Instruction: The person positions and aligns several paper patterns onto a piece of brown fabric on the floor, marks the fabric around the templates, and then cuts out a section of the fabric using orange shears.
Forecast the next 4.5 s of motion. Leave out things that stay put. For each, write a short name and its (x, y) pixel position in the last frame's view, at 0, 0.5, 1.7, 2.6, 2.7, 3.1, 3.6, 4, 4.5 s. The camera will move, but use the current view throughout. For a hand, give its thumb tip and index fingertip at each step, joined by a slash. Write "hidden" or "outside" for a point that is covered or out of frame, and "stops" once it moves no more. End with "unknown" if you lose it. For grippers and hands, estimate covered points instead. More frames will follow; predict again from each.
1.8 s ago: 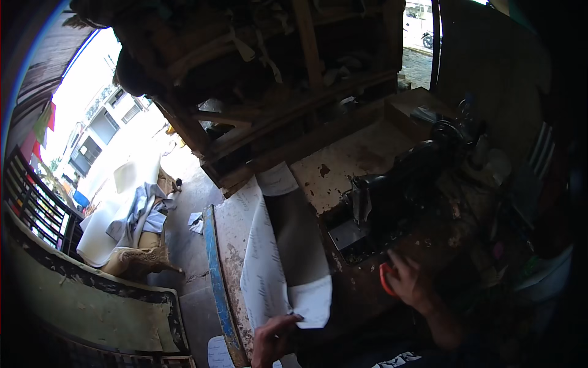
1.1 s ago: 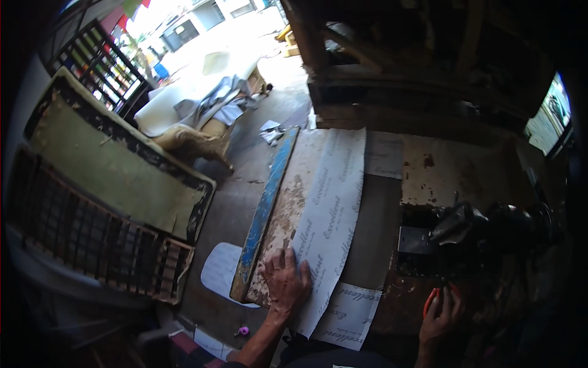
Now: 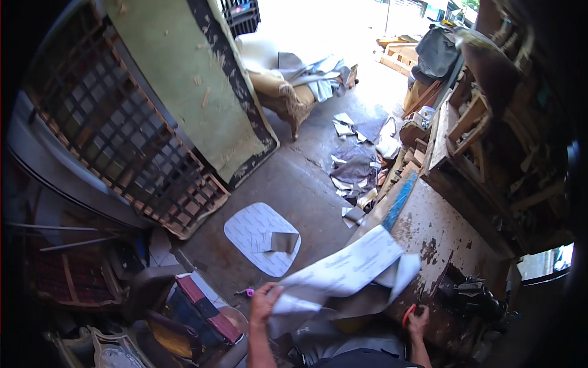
sewn loop of brown fabric strips with white backing: (338, 276) (208, 315) (208, 218) (251, 246) (249, 243) (234, 237) stops
orange shears: (409, 314) (393, 300) (390, 286) hidden hidden hidden hidden hidden hidden
short brown fabric strip with white backing: (277, 242) (277, 242) (277, 242) (284, 245) (283, 246) (293, 244) (315, 239) (326, 227) (333, 219)
left hand: (283, 286)/(282, 284) (220, 332)/(217, 329) (221, 239)/(225, 235) (224, 264)/(221, 263) (208, 264)/(207, 268) (227, 260)/(214, 255) (215, 258)/(207, 251) (220, 258)/(217, 252) (221, 248)/(218, 245)
right hand: (411, 311)/(420, 306) (406, 289)/(416, 288) (290, 254)/(291, 249) (288, 234)/(292, 226) (287, 236)/(291, 229) (325, 229)/(328, 227) (296, 246)/(297, 230) (329, 218)/(332, 213) (291, 231)/(295, 226)

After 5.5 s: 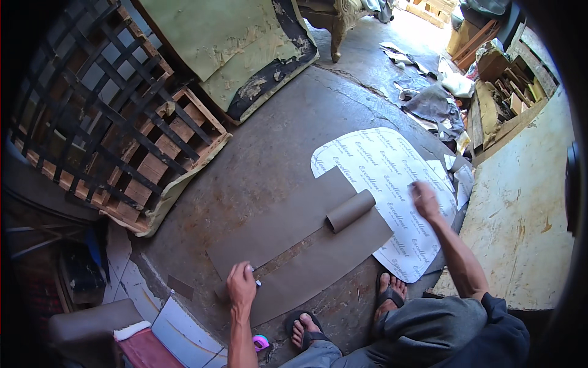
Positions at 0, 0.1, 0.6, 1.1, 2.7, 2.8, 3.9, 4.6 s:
sewn loop of brown fabric strips with white backing: (296, 247) (296, 244) (281, 240) (287, 221) (255, 221) (253, 222) (275, 253) (275, 253)
left hand: (248, 265)/(247, 260) (266, 243)/(267, 237) (258, 214)/(254, 198) unknown
right hand: (411, 190)/(413, 183) (379, 212)/(381, 203) (343, 261)/(334, 243) (329, 235)/(323, 216) (293, 196)/(288, 177) (293, 197)/(287, 177) (403, 212)/(406, 205) (404, 278)/(389, 270)

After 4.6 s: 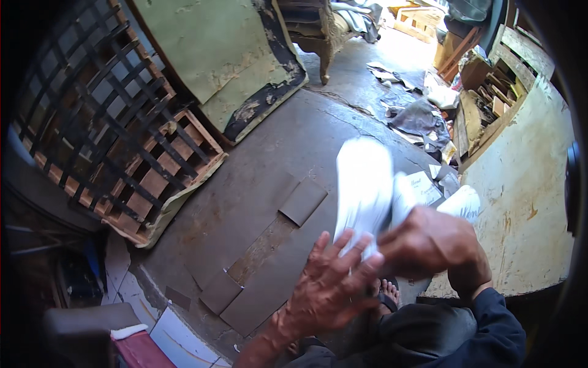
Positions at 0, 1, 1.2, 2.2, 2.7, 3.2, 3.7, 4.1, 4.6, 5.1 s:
rounded fabric panel with white printed backing: (377, 193) (220, 237) (260, 249) (259, 243) (274, 250) (273, 251) (275, 246) stops
rounded gray-brown fabric panel: hidden hidden hidden hidden (388, 185) (405, 179) stops
left hand: (365, 286)/(365, 246) (207, 314)/(203, 307) (272, 307)/(270, 302) (241, 292)/(238, 291) (255, 303)/(252, 301) (230, 308)/(222, 306) (227, 310)/(223, 314) (233, 310)/(232, 313) (232, 318)/(230, 321) (232, 316)/(232, 318)
right hand: (388, 266)/(373, 259) (318, 194)/(307, 196) (338, 226)/(325, 225) (326, 208)/(325, 208) (445, 147)/(447, 145) (341, 227)/(350, 221) (337, 203)/(341, 196) (332, 196)/(336, 189) (327, 197)/(331, 188) (328, 195)/(331, 190)

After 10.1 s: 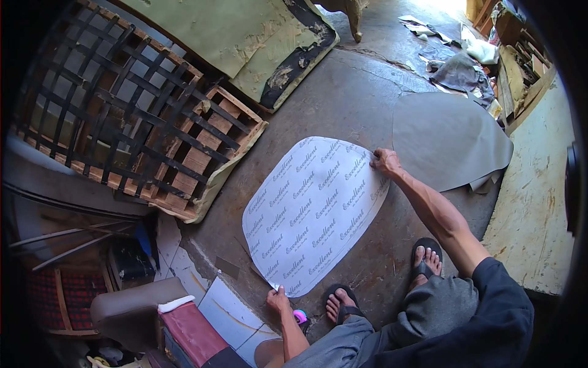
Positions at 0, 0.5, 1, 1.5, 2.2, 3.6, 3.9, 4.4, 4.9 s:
left hand: (282, 284)/(279, 286) (283, 284)/(273, 286) (327, 271)/(320, 263) (331, 271)/(321, 263) (318, 257)/(315, 257) (339, 257)/(333, 247) (341, 257)/(337, 247) (340, 260)/(335, 247) (338, 260)/(332, 246)
right hand: (371, 159)/(374, 153) (373, 166)/(376, 152) (375, 205)/(372, 193) (376, 204)/(372, 193) (376, 203)/(372, 193) (372, 218)/(363, 214) stops

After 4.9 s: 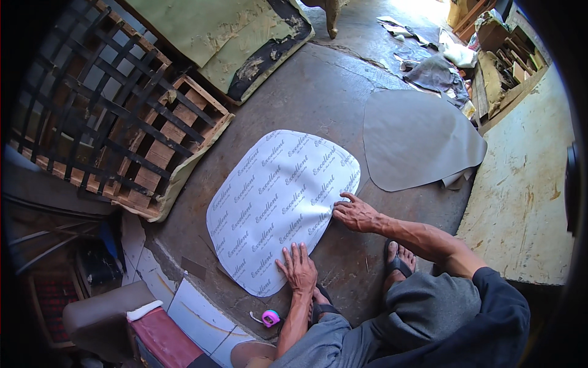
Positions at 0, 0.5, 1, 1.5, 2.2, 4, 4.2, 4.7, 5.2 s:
left hand: (308, 256)/(302, 242) (307, 254)/(302, 241) (304, 257)/(301, 241) (303, 258)/(301, 242) (302, 257)/(299, 243) (289, 246)/(284, 240) (301, 254)/(299, 248) (296, 265)/(296, 255) (288, 273)/(291, 263)
right hand: (345, 215)/(338, 211) (344, 214)/(338, 211) (343, 215)/(338, 211) (343, 215)/(338, 211) (342, 215)/(337, 212) (337, 203)/(327, 201) (344, 208)/(333, 206) (349, 217)/(338, 212) (346, 223)/(335, 219)

